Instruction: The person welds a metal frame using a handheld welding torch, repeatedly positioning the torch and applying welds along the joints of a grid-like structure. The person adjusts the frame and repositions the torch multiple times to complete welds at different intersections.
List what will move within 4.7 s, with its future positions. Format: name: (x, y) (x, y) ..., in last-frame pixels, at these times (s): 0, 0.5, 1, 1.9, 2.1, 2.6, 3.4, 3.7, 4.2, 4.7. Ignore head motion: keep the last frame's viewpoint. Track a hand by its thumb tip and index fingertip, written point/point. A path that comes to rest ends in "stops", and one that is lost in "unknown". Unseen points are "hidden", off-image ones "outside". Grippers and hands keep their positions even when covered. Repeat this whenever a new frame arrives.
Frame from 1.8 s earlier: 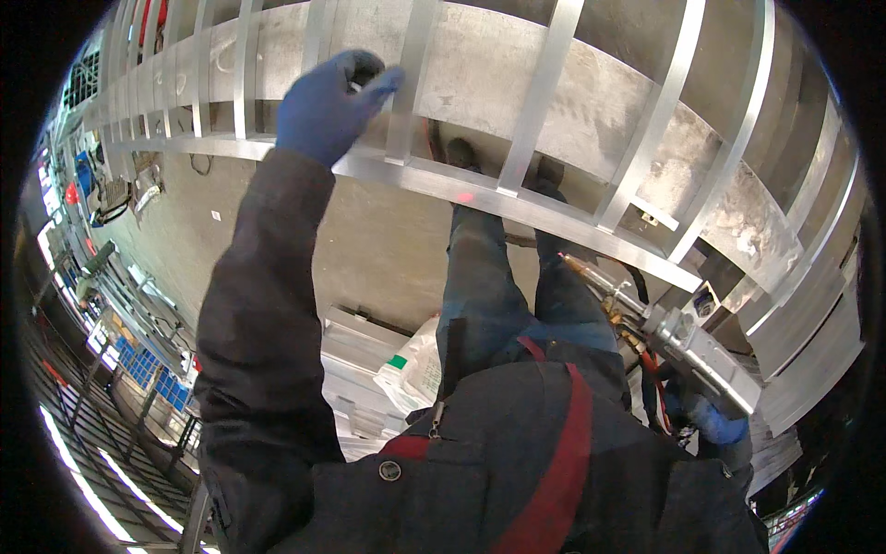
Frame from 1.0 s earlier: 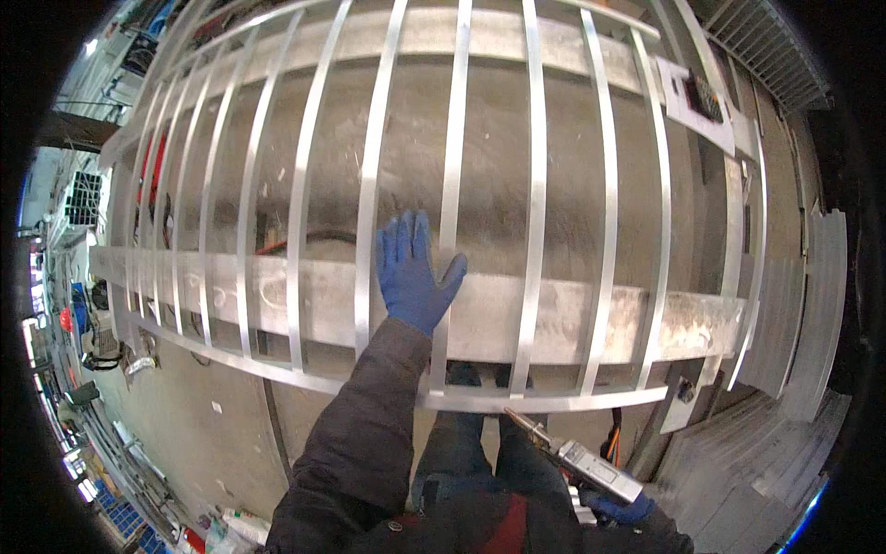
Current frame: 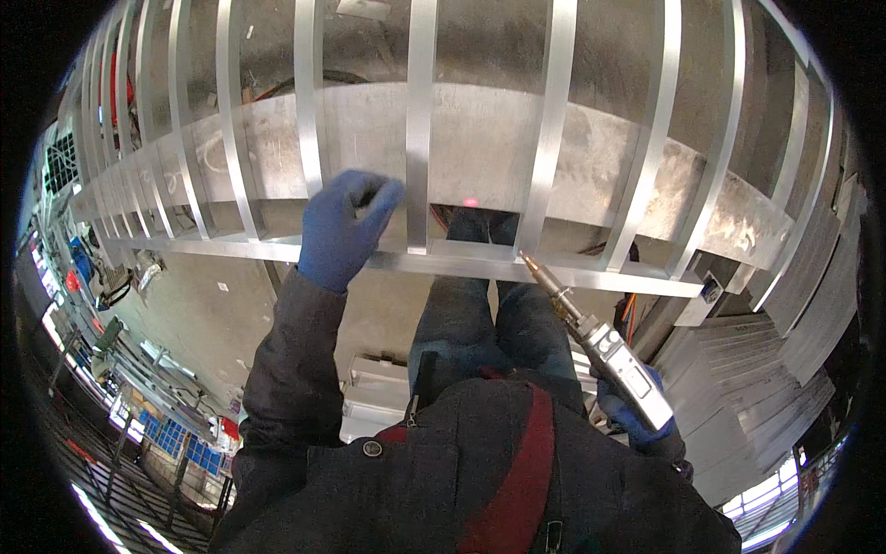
silver handheld welding torch: (616, 360) (618, 367) (618, 367) (615, 365) (616, 365) (613, 364) (616, 368) (615, 369) (658, 360) (644, 367)
left hand: (399, 188)/(387, 186) (413, 236)/(411, 222) (417, 235)/(418, 219) (424, 239)/(418, 226) (424, 240)/(417, 226) (425, 241)/(417, 223) (427, 190)/(411, 125) (448, 194)/(439, 102) (442, 194)/(439, 103) (409, 242)/(399, 230)
right hand: (596, 402)/(602, 363) (604, 396)/(603, 365) (599, 411)/(605, 366) (593, 404)/(603, 384) (588, 406)/(602, 383) (592, 406)/(600, 376) (591, 415)/(601, 374) (590, 414)/(601, 380) (614, 421)/(625, 364) (605, 407)/(616, 369)

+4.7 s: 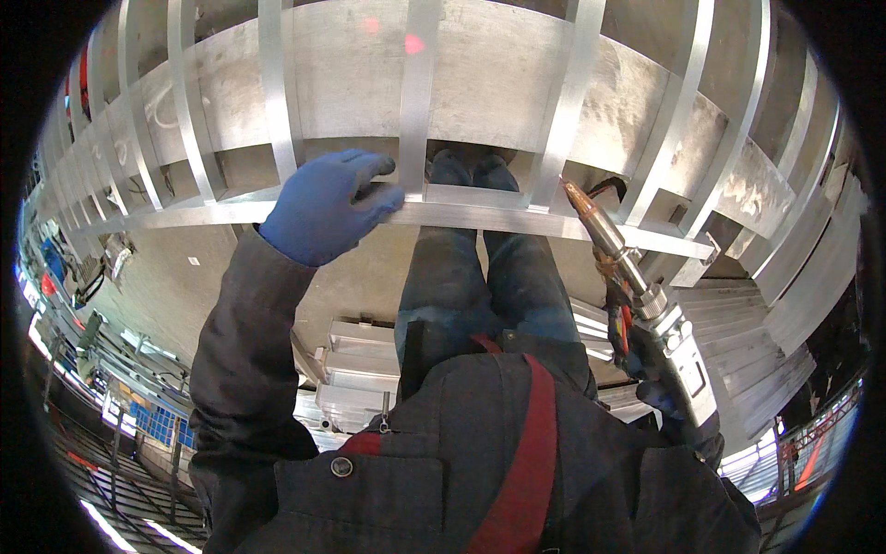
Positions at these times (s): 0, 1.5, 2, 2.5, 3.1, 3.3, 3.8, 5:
silver handheld welding torch: (670, 332) (654, 345) (653, 344) (650, 341) (643, 342) (641, 345) (643, 352) (736, 227)
left hand: (399, 187)/(385, 173) (409, 190)/(402, 183) (409, 192)/(401, 184) (410, 190)/(401, 186) (365, 144)/(365, 119) (396, 102)/(417, 46) (404, 114)/(440, 39) (409, 122)/(432, 43)
right hand: (633, 378)/(636, 333) (622, 378)/(626, 339) (607, 387)/(621, 329) (609, 387)/(621, 327) (609, 384)/(618, 335) (607, 387)/(617, 337) (606, 393)/(620, 335) (748, 310)/(742, 257)

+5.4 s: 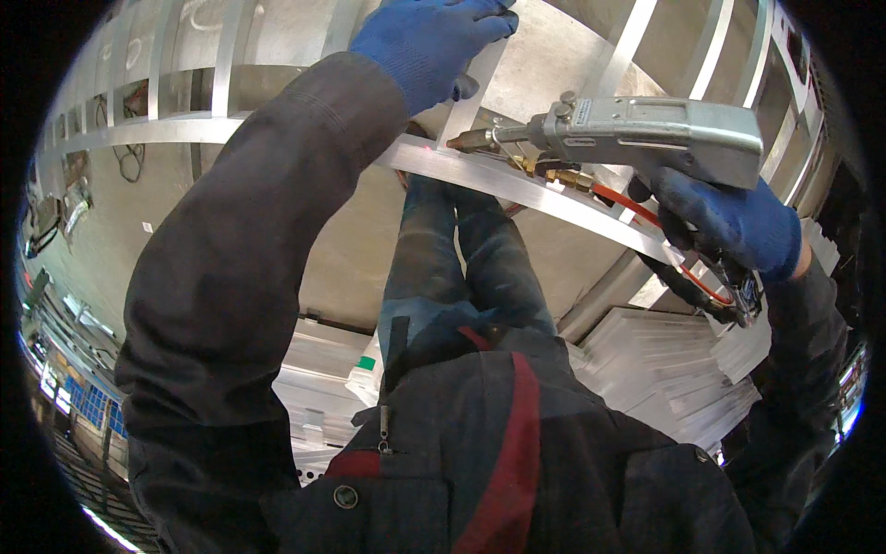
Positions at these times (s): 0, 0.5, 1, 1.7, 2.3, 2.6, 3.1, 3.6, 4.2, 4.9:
silver handheld welding torch: (623, 136) (592, 122) (590, 123) (596, 124) (612, 134) (659, 171) (608, 355) (592, 343) (479, 371) (520, 340)
left hand: (464, 87)/(505, 24) (462, 84)/(505, 20) (461, 83)/(506, 21) (497, 71)/(497, 4) (485, 83)/(495, 10) (465, 84)/(500, 19) (347, 11)/outside (310, 106)/(304, 103) (318, 122)/(323, 120) (324, 128)/(325, 122)
right hand: (660, 190)/(644, 167) (628, 164)/(620, 140) (624, 170)/(618, 139) (623, 169)/(610, 143) (637, 184)/(627, 152) (695, 223)/(679, 189) (616, 420)/(603, 352) (586, 412)/(573, 349) (429, 412)/(439, 381) (488, 379)/(479, 343)

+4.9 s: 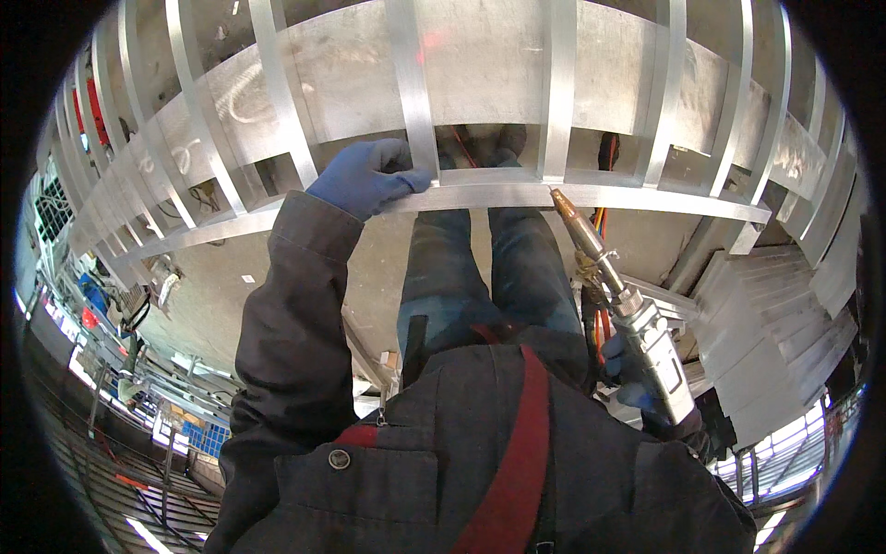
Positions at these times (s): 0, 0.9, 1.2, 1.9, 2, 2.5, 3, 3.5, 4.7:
silver handheld welding torch: (644, 332) (628, 334) (627, 334) (682, 317) (716, 314) (761, 278) (606, 135) (557, 123) (554, 115)
left hand: (425, 179)/(420, 170) (428, 178)/(425, 167) (430, 178)/(423, 168) (436, 111)/(436, 16) (438, 111)/(439, 19) (434, 113)/(441, 21) (432, 117)/(430, 22) unknown
right hand: (621, 374)/(609, 339) (601, 384)/(595, 342) (597, 385)/(592, 342) (644, 359)/(643, 319) (671, 356)/(669, 317) (782, 321)/(771, 275) (651, 210)/(648, 147) (594, 195)/(595, 135) (602, 172)/(587, 127)

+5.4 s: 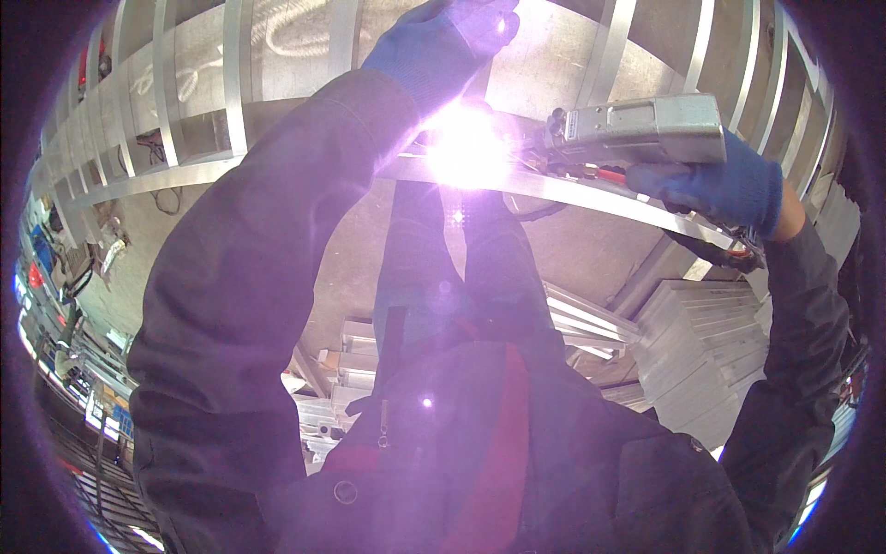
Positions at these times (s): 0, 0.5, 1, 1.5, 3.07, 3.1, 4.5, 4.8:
silver handheld welding torch: (623, 134) (670, 292) (617, 350) (557, 371) (621, 293) (620, 292) (717, 205) (604, 110)
left hand: (533, 42)/outside (490, 92)/(513, 7) (314, 137)/(310, 129) (339, 136)/(341, 120) (342, 143)/(339, 137) (342, 143)/(339, 137) (352, 75)/outside (354, 75)/outside
right hand: (639, 186)/(629, 151) (682, 353)/(675, 302) (601, 404)/(589, 349) (484, 432)/(519, 345) (560, 336)/(558, 282) (562, 336)/(559, 282) (754, 307)/(759, 248) (646, 194)/(646, 143)

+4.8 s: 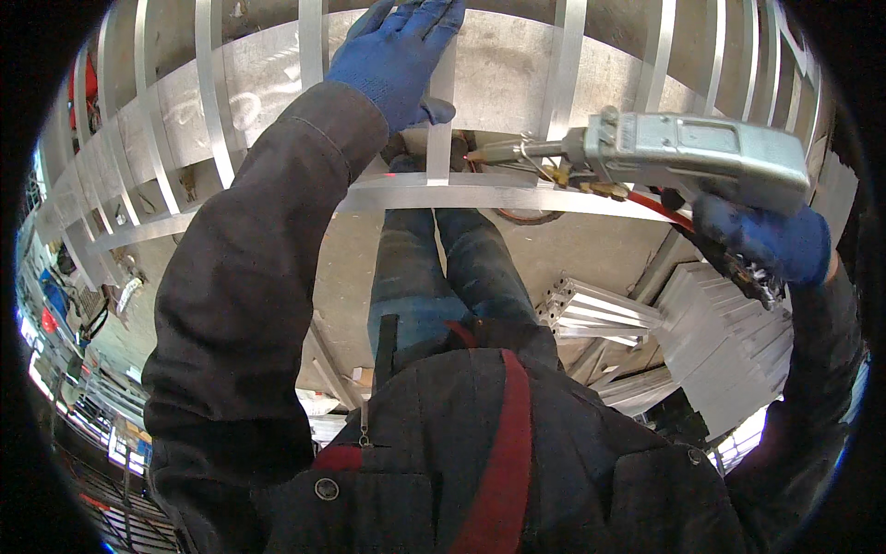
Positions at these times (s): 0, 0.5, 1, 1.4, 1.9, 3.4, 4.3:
silver handheld welding torch: (671, 155) (643, 151) (645, 152) (641, 152) (638, 151) (659, 221) (628, 277)
left hand: (443, 108)/(451, 2) (440, 108)/outside (438, 109)/outside (436, 104)/outside (437, 107)/outside (421, 168)/(407, 154) (437, 176)/(433, 171)
right hand: (707, 222)/(697, 176) (668, 219)/(661, 158) (667, 225)/(658, 160) (664, 222)/(654, 159) (659, 215)/(649, 156) (677, 292)/(670, 219) (631, 330)/(637, 291)

